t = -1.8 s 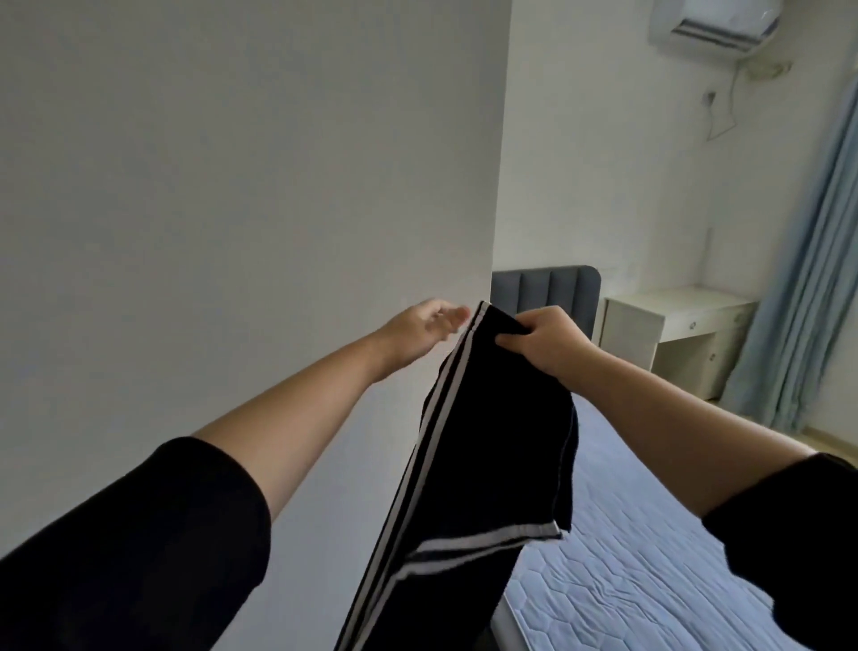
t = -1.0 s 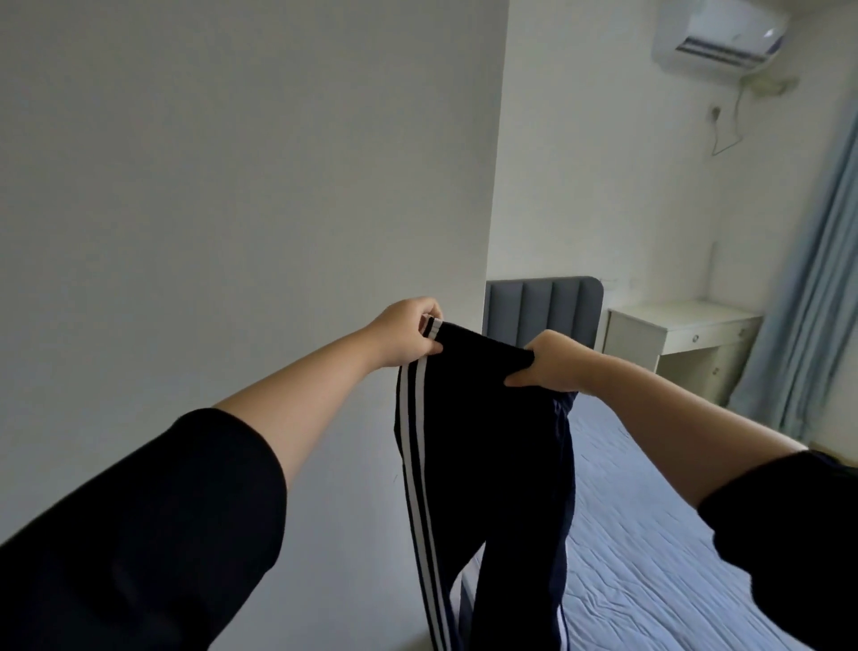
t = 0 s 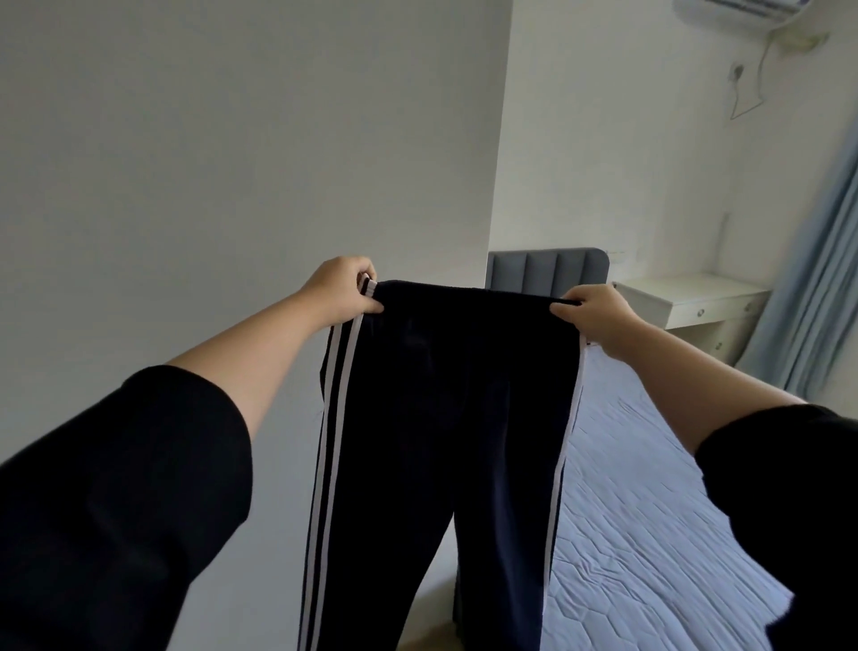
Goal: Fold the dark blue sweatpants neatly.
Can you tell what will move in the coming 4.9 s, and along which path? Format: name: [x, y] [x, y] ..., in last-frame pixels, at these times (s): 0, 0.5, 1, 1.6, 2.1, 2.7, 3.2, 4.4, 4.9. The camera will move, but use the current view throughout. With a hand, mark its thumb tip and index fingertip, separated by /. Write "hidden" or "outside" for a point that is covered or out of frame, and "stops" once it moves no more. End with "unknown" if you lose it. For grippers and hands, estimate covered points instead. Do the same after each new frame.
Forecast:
dark blue sweatpants with white stripes: [449, 450] [458, 454] [443, 470] [443, 490] [465, 494] [467, 496] [464, 488] [466, 475] [550, 417]
left hand: [380, 310]/[369, 292] [381, 318]/[369, 312] [445, 326]/[434, 321] [430, 355]/[423, 345] [460, 367]/[463, 355] [461, 382]/[473, 353] [453, 375]/[467, 358] [451, 342]/[455, 348] [538, 283]/[517, 307]
right hand: [551, 306]/[555, 315] [518, 324]/[528, 324] [471, 342]/[466, 323] [488, 387]/[502, 397] [475, 354]/[473, 360] [499, 381]/[469, 365] [493, 363]/[486, 344] [510, 331]/[506, 344] [588, 295]/[591, 308]

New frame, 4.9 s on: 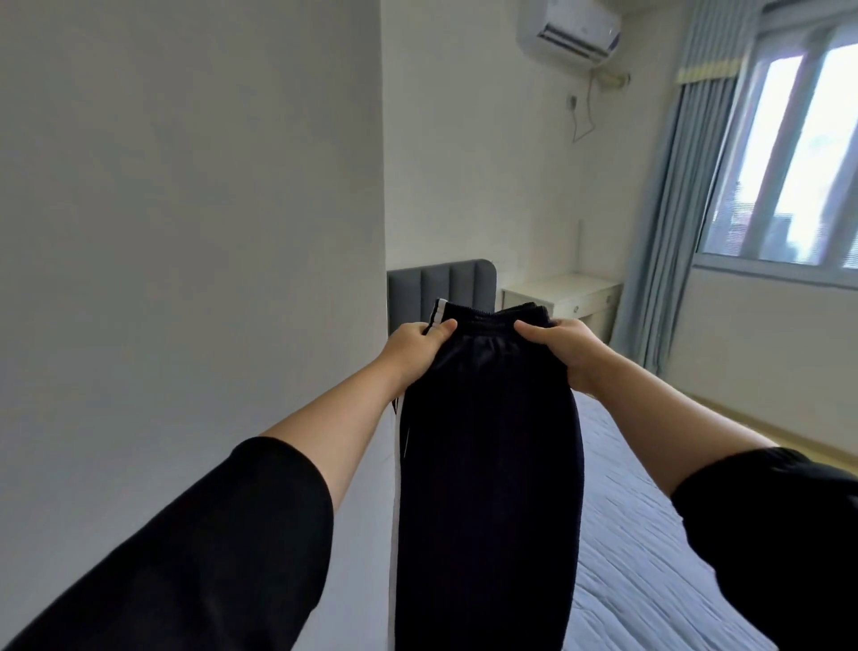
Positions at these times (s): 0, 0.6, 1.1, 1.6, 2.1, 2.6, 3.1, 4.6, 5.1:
dark blue sweatpants with white stripes: [489, 477] [495, 288] [492, 272] [510, 461] [513, 569] [539, 616] [555, 643] [536, 627] [534, 632]
left hand: [453, 319]/[433, 349] [469, 206]/[472, 200] [466, 252]/[471, 245] [494, 461]/[493, 453] [509, 620]/[513, 615] outside outside outside/[499, 647] outside
right hand: [508, 327]/[512, 339] [513, 195]/[513, 197] [509, 242]/[507, 239] [532, 451]/[535, 451] [558, 621]/[560, 613] outside outside outside outside/[540, 638]

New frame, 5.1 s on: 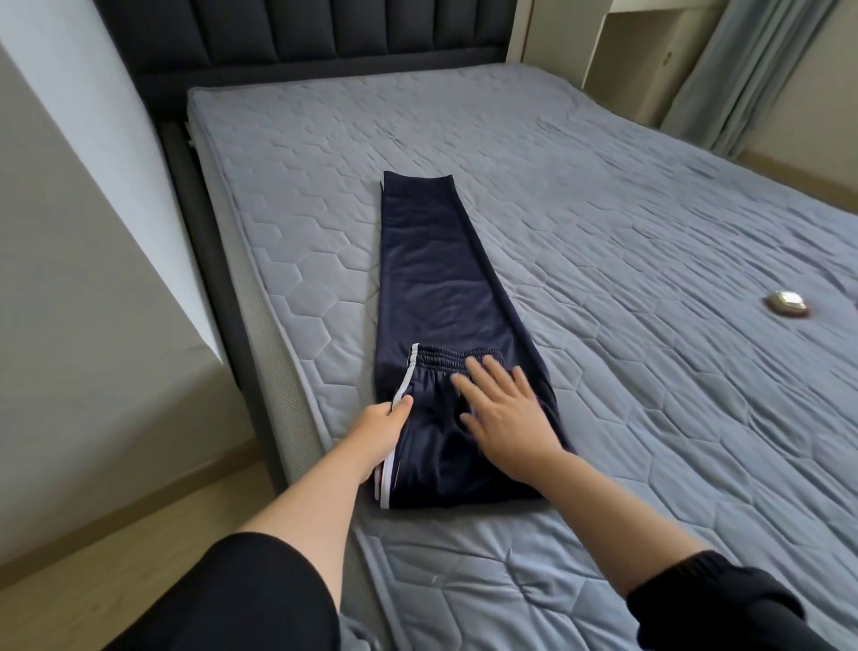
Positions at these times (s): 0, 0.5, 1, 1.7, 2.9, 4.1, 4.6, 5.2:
dark blue sweatpants with white stripes: [449, 362] [456, 363] [458, 360] [475, 415] [460, 384] [458, 399] [458, 394] [453, 393]
left hand: [410, 396]/[412, 421] [433, 436]/[429, 403] [436, 511]/[456, 426] [440, 440]/[452, 430] [414, 405]/[399, 420] [408, 419]/[387, 430] [427, 384]/[420, 333] [446, 418]/[431, 375]
right hand: [464, 412]/[459, 374] [509, 417]/[514, 381] [517, 486]/[489, 427] [583, 442]/[569, 455] [525, 403]/[521, 401] [527, 415]/[525, 434] [515, 392]/[531, 359] [468, 391]/[477, 356]

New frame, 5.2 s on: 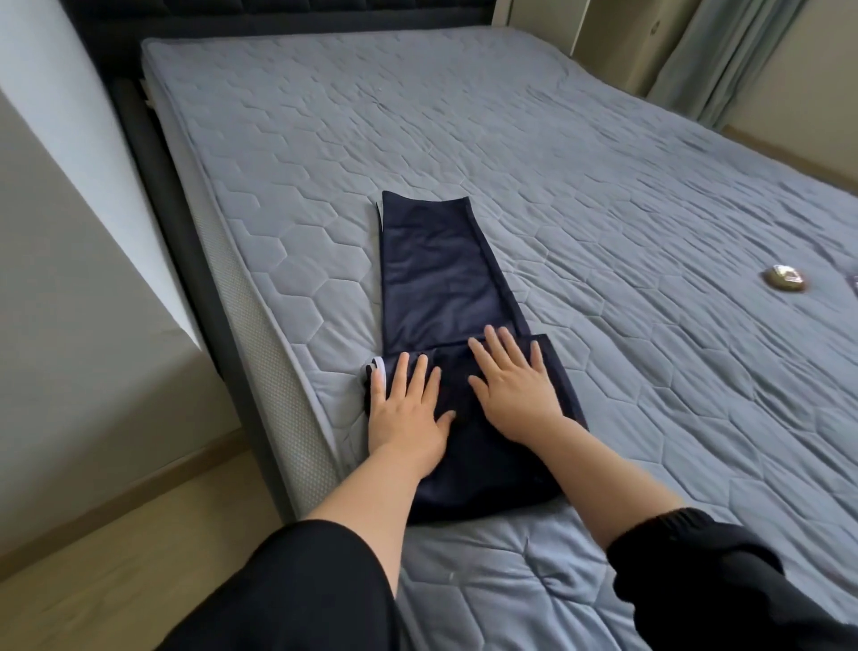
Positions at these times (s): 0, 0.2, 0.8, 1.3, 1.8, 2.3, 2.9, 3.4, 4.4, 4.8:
dark blue sweatpants with white stripes: [459, 376] [467, 378] [469, 380] [493, 468] [482, 394] [474, 399] [465, 395] [462, 394] [481, 415] [488, 417]
left hand: [452, 403]/[435, 357] [452, 402]/[437, 357] [465, 522]/[477, 424] [460, 518]/[463, 497] [439, 388]/[412, 357] [408, 411]/[386, 376] [365, 372]/[375, 368] [381, 357]/[367, 346] [468, 389]/[481, 440] [384, 360]/[431, 384]
right hand: [474, 374]/[482, 336] [522, 380]/[542, 352] [531, 478]/[500, 424] [591, 482]/[582, 489] [532, 334]/[533, 345] [542, 349]/[561, 318] [475, 390]/[477, 349] [471, 395]/[474, 354] [536, 373]/[521, 373] [504, 307]/[488, 303]

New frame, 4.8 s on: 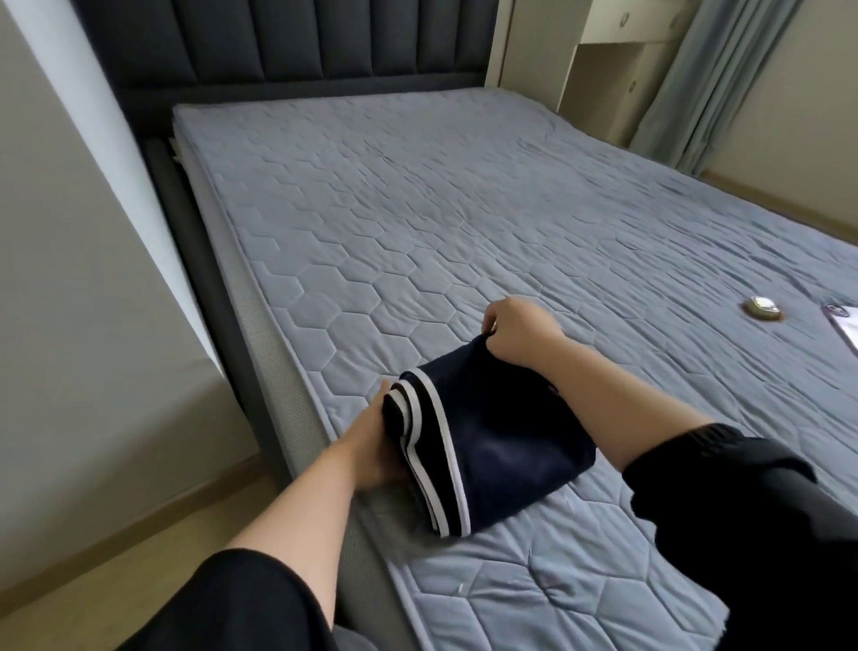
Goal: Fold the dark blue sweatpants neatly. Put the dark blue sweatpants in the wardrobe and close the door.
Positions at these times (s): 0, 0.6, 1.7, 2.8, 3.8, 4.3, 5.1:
dark blue sweatpants with white stripes: [489, 436] [482, 408] [472, 430] [305, 358] hidden hidden hidden
left hand: [393, 385]/[436, 407] [435, 419]/[403, 412] [448, 395]/[449, 417] [304, 316]/[315, 304] unknown
right hand: [501, 335]/[487, 332] [502, 495]/[480, 423] [521, 407]/[510, 382] [342, 323]/[328, 238] unknown

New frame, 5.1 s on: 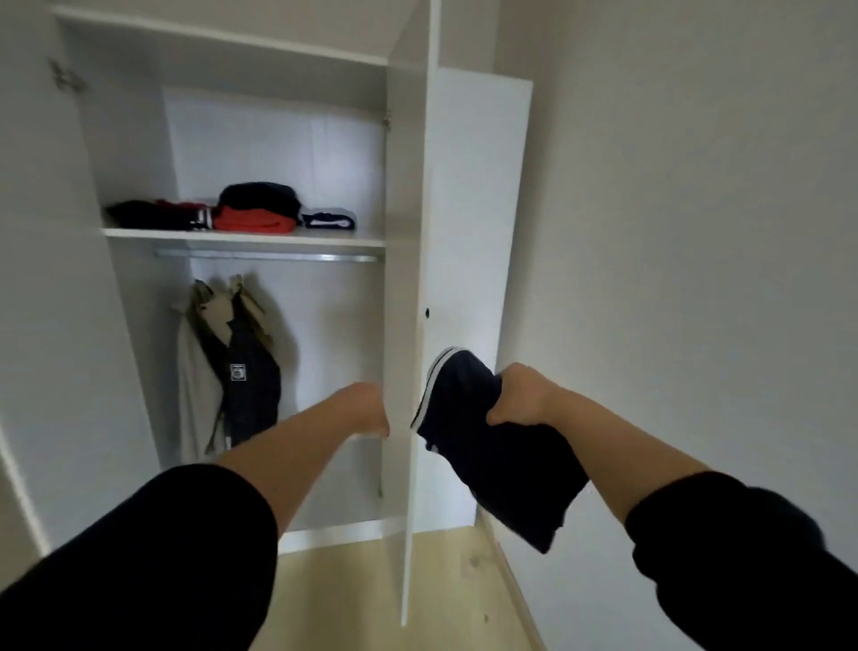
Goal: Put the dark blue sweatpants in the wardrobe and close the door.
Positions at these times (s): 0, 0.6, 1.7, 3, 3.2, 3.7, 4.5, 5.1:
dark blue sweatpants with white stripes: [499, 450] [259, 368] [307, 165] [310, 220] [310, 220] [310, 220] [310, 220] hidden
white wardrobe door: [409, 309] [409, 309] [409, 309] [409, 309] [409, 309] [411, 273] [344, 284] [347, 280]
left hand: [389, 433]/[377, 409] [228, 365]/[245, 346] [283, 163]/[289, 155] [318, 233]/[320, 233] [327, 257]/[330, 245] [398, 327]/[402, 305] [285, 334]/[280, 339] [267, 313]/[267, 318]
right hand: [491, 421]/[497, 414] [271, 343]/[268, 335] [345, 175]/[342, 170] [347, 231]/[353, 235] [367, 239]/[375, 241] [421, 275]/[424, 254] [281, 298]/[281, 306] [263, 280]/[260, 285]

